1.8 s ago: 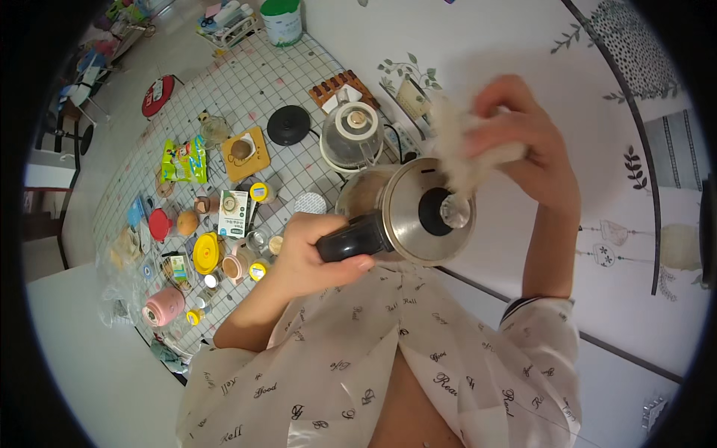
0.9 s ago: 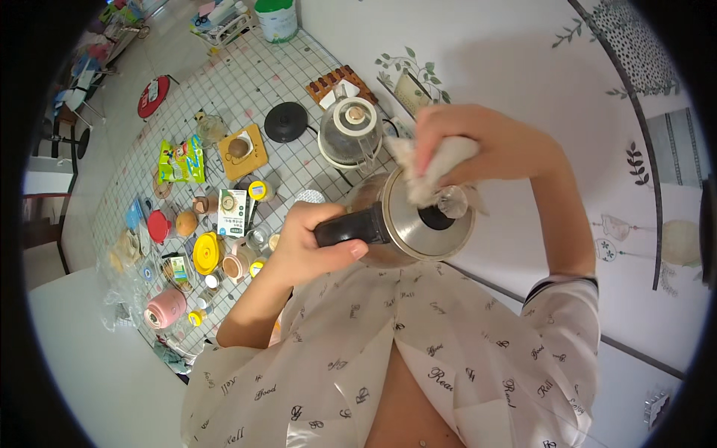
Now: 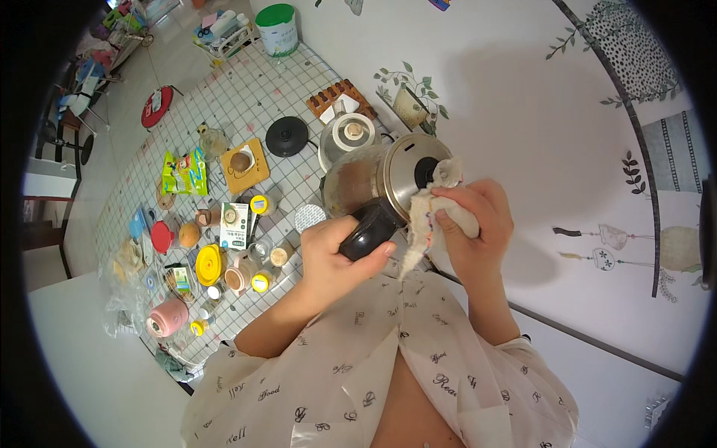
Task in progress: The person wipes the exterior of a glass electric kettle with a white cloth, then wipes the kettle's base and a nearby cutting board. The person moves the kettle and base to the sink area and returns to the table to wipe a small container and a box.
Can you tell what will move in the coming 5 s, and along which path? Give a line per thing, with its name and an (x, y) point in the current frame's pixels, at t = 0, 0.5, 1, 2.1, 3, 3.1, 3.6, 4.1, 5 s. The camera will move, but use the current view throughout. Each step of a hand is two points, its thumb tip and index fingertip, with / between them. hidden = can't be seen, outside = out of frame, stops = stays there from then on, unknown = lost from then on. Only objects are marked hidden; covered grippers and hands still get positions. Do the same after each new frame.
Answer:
glass electric kettle with black handle: (379, 183) (408, 236) (404, 208) (366, 95) (382, 110) (381, 110) (414, 145) (425, 207) (377, 149)
white cloth: (432, 222) (430, 217) (451, 142) (461, 162) (376, 200) (382, 204) (385, 173) (389, 137) (430, 216)
left hand: (388, 246)/(356, 247) (388, 288)/(353, 271) (351, 225)/(342, 235) (245, 98)/(267, 163) (287, 159)/(296, 200) (293, 161)/(299, 197) (336, 181)/(334, 208) (382, 225)/(365, 221) (400, 219)/(371, 219)
right hand: (438, 210)/(440, 188) (443, 234)/(433, 225) (463, 142)/(448, 129) (464, 158)/(472, 143) (407, 120)/(387, 111) (410, 136)/(386, 124) (458, 113)/(430, 99) (413, 107)/(387, 123) (412, 227)/(413, 205)

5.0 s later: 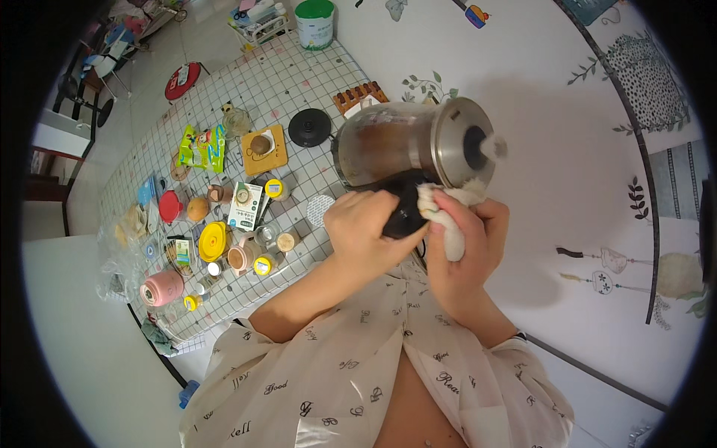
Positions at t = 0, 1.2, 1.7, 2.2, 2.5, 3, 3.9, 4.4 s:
glass electric kettle with black handle: (406, 146) (354, 111) (348, 145) (351, 151) (339, 130) (330, 88) (323, 79) (324, 90)
white cloth: (448, 213) (411, 193) (412, 198) (436, 180) (449, 160) (322, 134) (293, 160) (298, 40)
left hand: (418, 214)/(391, 209) (391, 178)/(373, 173) (392, 214)/(389, 190) (248, 184)/(322, 160) (265, 182)/(314, 146) (265, 171)/(310, 140) (291, 167)/(327, 124) (323, 165)/(270, 114)
right hand: (429, 222)/(435, 198) (392, 166)/(400, 145) (401, 161)/(404, 160) (421, 135)/(426, 137) (438, 94)/(436, 98) (309, 182)/(292, 171) (320, 169)/(299, 163) (335, 74)/(308, 63)

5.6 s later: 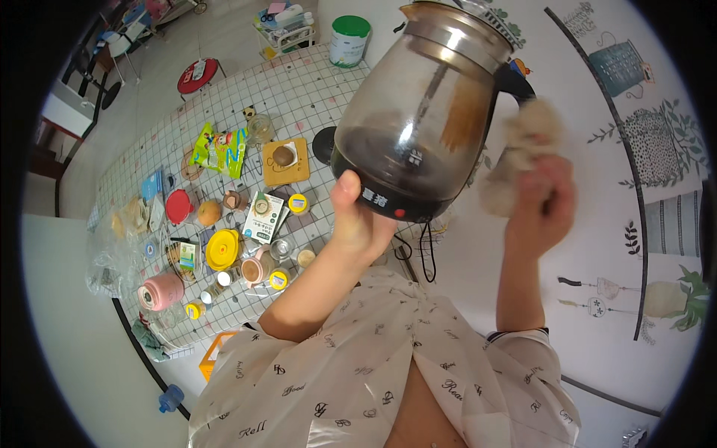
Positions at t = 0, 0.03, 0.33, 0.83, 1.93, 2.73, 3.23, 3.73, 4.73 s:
glass electric kettle with black handle: (420, 118) (422, 114) (414, 111) (398, 99) (388, 89) (394, 91) (395, 87) stops
white cloth: (521, 151) (494, 147) (451, 200) (477, 176) (438, 196) (468, 176) (448, 201) (409, 175) (398, 182)
left hand: (345, 170)/(392, 136) (345, 167)/(393, 135) (339, 154)/(398, 131) (338, 151)/(390, 120) (301, 145)/(364, 109) (315, 151)/(368, 107) (320, 144)/(378, 106) (334, 150)/(373, 119) (352, 187)/(374, 140)
right hand: (511, 175)/(516, 164) (485, 183)/(487, 172) (448, 221)/(446, 215) (472, 197)/(471, 193) (444, 215)/(440, 224) (466, 203)/(467, 199) (448, 208)/(447, 209) (414, 213)/(411, 211) (414, 219)/(417, 213)

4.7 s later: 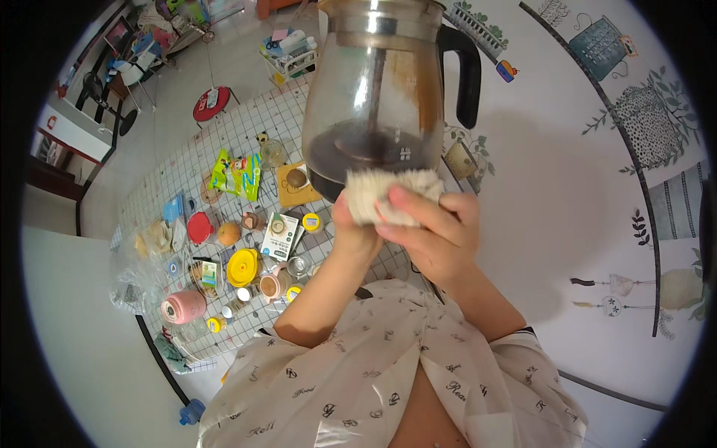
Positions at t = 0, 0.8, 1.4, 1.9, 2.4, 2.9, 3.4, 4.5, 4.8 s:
glass electric kettle with black handle: (374, 103) (378, 149) (387, 165) (374, 168) (376, 162) (425, 207) (415, 163) (403, 102) (403, 104)
white cloth: (383, 194) (467, 186) (482, 135) (467, 149) (445, 219) (472, 187) (492, 164) (438, 209) (446, 198)
left hand: (339, 202)/(363, 158) (323, 212)/(353, 167) (343, 251)/(358, 193) (305, 228)/(339, 182) (307, 221)/(342, 174) (320, 244)/(369, 195) (334, 212)/(390, 171) (359, 187)/(396, 136) (374, 186)/(398, 133)
right hand: (402, 228)/(401, 221) (474, 192)/(479, 171) (484, 113)/(483, 101) (485, 110)/(457, 109) (499, 166)/(454, 159) (472, 161)/(459, 160) (528, 148)/(508, 132) (433, 192)/(442, 170) (440, 193)/(451, 157)

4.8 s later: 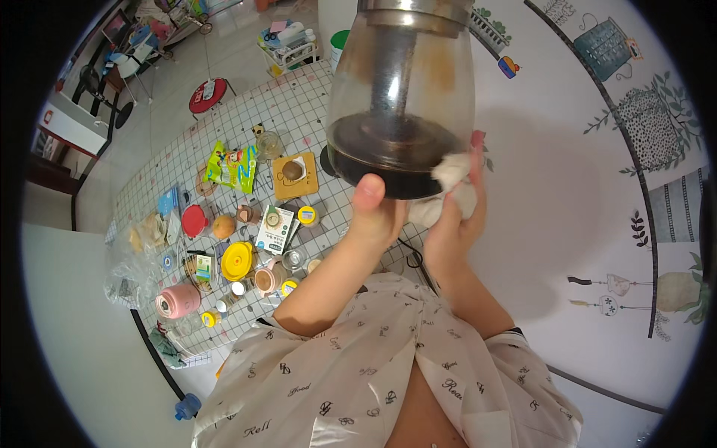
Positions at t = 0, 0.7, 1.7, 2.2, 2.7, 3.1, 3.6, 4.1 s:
glass electric kettle with black handle: (403, 95) (416, 105) (419, 98) (412, 108) (413, 113) (423, 101) (419, 111) (436, 165)
white cloth: (446, 193) (444, 202) (428, 196) (462, 195) (480, 197) (408, 205) (493, 192) hidden
left hand: (372, 180)/(397, 125) (397, 209)/(373, 130) (338, 147)/(388, 120) (340, 161)/(394, 132) (340, 169)/(387, 124) (384, 179)/(387, 117) (336, 165)/(395, 125) (349, 174)/(413, 177)
right hand: (440, 188)/(451, 151) (488, 135)/(453, 116) (455, 193)/(442, 181) (459, 183)/(460, 177) (475, 171)/(476, 169) (430, 206)/(417, 195) (489, 168)/(487, 161) (465, 156)/(446, 145)

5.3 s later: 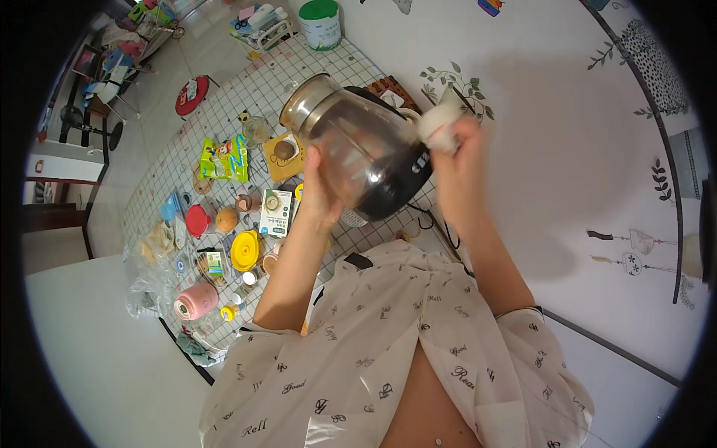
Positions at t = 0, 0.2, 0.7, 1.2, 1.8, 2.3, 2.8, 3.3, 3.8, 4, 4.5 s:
glass electric kettle with black handle: (361, 148) (359, 150) (367, 149) (371, 154) (371, 117) (312, 141) (268, 151) (253, 110) (242, 101) (238, 107) (221, 116)
white cloth: (441, 123) (398, 181) (414, 165) (453, 163) (381, 160) (458, 186) (446, 208) (360, 170) (351, 136) (326, 132) (335, 158)
left hand: (310, 146)/(346, 124) (306, 143)/(345, 126) (310, 149)/(355, 120) (298, 147)/(340, 113) (299, 125)/(364, 97) (241, 157)/(281, 108) (229, 171)/(244, 141) (210, 121)/(233, 96) (206, 110)/(224, 90) (202, 119)/(221, 100) (184, 131)/(205, 108)
right hand: (438, 145)/(437, 128) (420, 192)/(410, 179) (438, 177)/(426, 163) (457, 160)/(443, 138) (404, 171)/(392, 160) (472, 171)/(469, 157) (455, 194)/(452, 183) (359, 154)/(352, 144) (357, 122)/(357, 113) (333, 139)/(332, 128) (344, 167)/(334, 161)

